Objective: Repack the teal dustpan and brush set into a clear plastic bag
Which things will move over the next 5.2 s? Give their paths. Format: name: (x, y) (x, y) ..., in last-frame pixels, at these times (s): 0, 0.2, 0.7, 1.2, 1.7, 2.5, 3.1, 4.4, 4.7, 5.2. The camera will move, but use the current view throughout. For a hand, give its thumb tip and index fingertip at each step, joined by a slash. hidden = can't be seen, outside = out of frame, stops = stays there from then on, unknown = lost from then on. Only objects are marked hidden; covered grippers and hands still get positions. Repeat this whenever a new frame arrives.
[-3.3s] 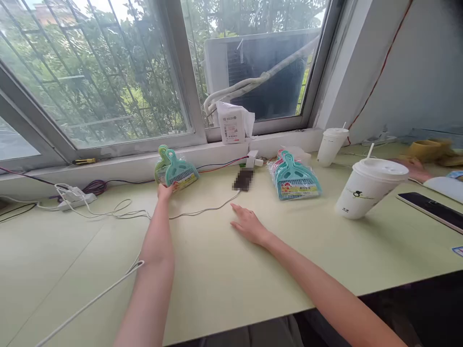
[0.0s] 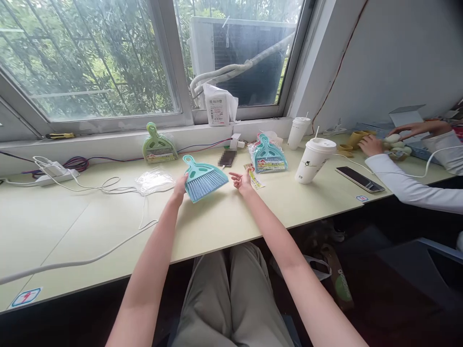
teal dustpan: (203, 179) (211, 186) (207, 188) (204, 198) (203, 198) (213, 202) (228, 198) (216, 183) (193, 176) (191, 176)
teal hand brush: (204, 181) (211, 188) (226, 189) (238, 190) (239, 190) (226, 194) (228, 200) (217, 185) (194, 178) (192, 178)
colorful paper label: (253, 177) (253, 177) (253, 177) (253, 177) (253, 177) (253, 177) (253, 177) (253, 177) (252, 179) (224, 187)
left hand: (189, 172)/(193, 176) (201, 176)/(205, 180) (196, 176)/(198, 182) (191, 181)/(190, 189) (182, 179)/(184, 184) (204, 190)/(202, 194) (203, 191)/(212, 187) (212, 184)/(204, 177) (182, 173)/(184, 173) (179, 175)/(184, 174)
right hand: (246, 164)/(229, 174) (224, 170)/(220, 178) unknown

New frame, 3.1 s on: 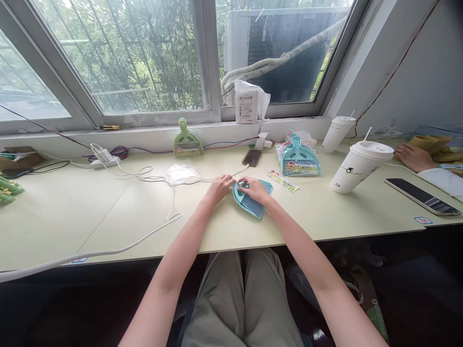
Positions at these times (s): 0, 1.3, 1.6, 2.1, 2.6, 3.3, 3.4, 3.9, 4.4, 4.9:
teal dustpan: (251, 197) (240, 180) (217, 171) (216, 171) (231, 175) (233, 171) (233, 171) (240, 173) (243, 172) (240, 179)
teal hand brush: (250, 199) (240, 183) (218, 172) (217, 172) (232, 178) (234, 173) (234, 173) (241, 174) (243, 173) (240, 179)
clear plastic bag: (182, 173) (182, 173) (182, 173) (182, 173) (182, 173) (182, 173) (182, 173) (182, 174) (213, 169) (213, 171)
colorful paper label: (284, 181) (284, 181) (280, 181) (251, 186) (248, 170) (238, 176) (239, 176) (246, 177) (248, 176) (247, 181)
left hand: (226, 187)/(236, 184) (236, 181)/(228, 173) (208, 167)/(209, 167) (204, 168)/(208, 168) (223, 171)/(222, 172) (230, 178)/(223, 171) (230, 178)/(225, 170) (208, 174)/(206, 169) (205, 177)/(206, 162) (211, 181)/(213, 181)
right hand: (240, 189)/(238, 182) (255, 172)/(254, 168) (265, 181)/(266, 172) (252, 184)/(252, 178) (251, 170)/(250, 162) (245, 171)/(255, 166) (244, 173)/(247, 172) (246, 177)/(250, 174) (249, 176)/(253, 173) (248, 180)/(249, 177)

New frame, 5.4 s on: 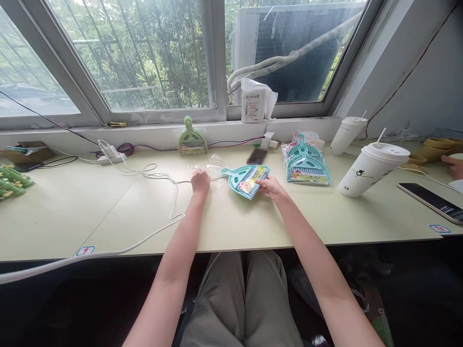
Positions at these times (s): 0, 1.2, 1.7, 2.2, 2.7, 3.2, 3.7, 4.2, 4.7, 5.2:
teal dustpan: (247, 179) (241, 172) (245, 167) (243, 165) (246, 163) stops
teal hand brush: (247, 179) (242, 173) (246, 168) (244, 166) (247, 164) stops
clear plastic bag: (209, 172) (216, 152) (223, 153) (232, 157) (241, 156) (247, 160) (250, 162) (247, 163) (249, 163) (248, 168)
colorful paper label: (253, 180) (248, 176) (252, 171) (249, 171) (252, 170) (253, 170) (254, 176) (251, 173) stops
left hand: (206, 175)/(208, 177) (208, 160)/(208, 160) (224, 171)/(226, 161) (233, 174)/(240, 173) (242, 176)/(249, 176) (245, 176)/(247, 171) (243, 179)/(240, 168) (241, 175)/(246, 173) (238, 173)/(240, 167) (238, 178)/(236, 169)
right hand: (254, 181)/(256, 177) (249, 176)/(250, 172) (253, 173)/(255, 171) (251, 173)/(253, 171) (253, 172)/(255, 170) (254, 172)/(257, 169) (267, 166)/(265, 169) (254, 172)/(258, 167) stops

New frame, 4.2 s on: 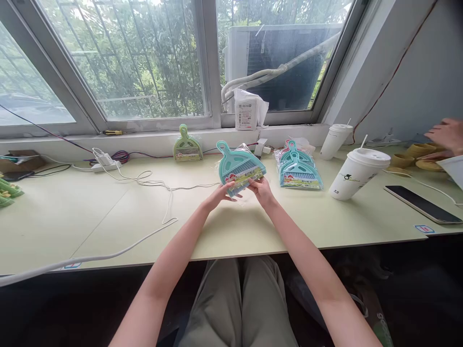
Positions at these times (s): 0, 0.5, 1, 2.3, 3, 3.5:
teal dustpan: (239, 169) (241, 166) (240, 169) (235, 175) (242, 170) (299, 177)
teal hand brush: (240, 171) (242, 168) (241, 171) (235, 177) (243, 172) (300, 181)
clear plastic bag: (239, 169) (242, 169) (241, 174) (235, 177) (242, 171) (299, 178)
colorful paper label: (245, 178) (245, 177) (245, 178) (237, 183) (245, 180) (302, 193)
left hand: (234, 181)/(240, 179) (231, 179)/(233, 173) (232, 184)/(230, 175) (223, 182)/(228, 182) (234, 184)/(231, 179) (294, 196)/(294, 184)
right hand: (247, 178)/(251, 172) (249, 177)/(253, 173) (249, 179)/(252, 174) (252, 180)/(254, 169) (263, 178)/(265, 171) (320, 192)/(318, 185)

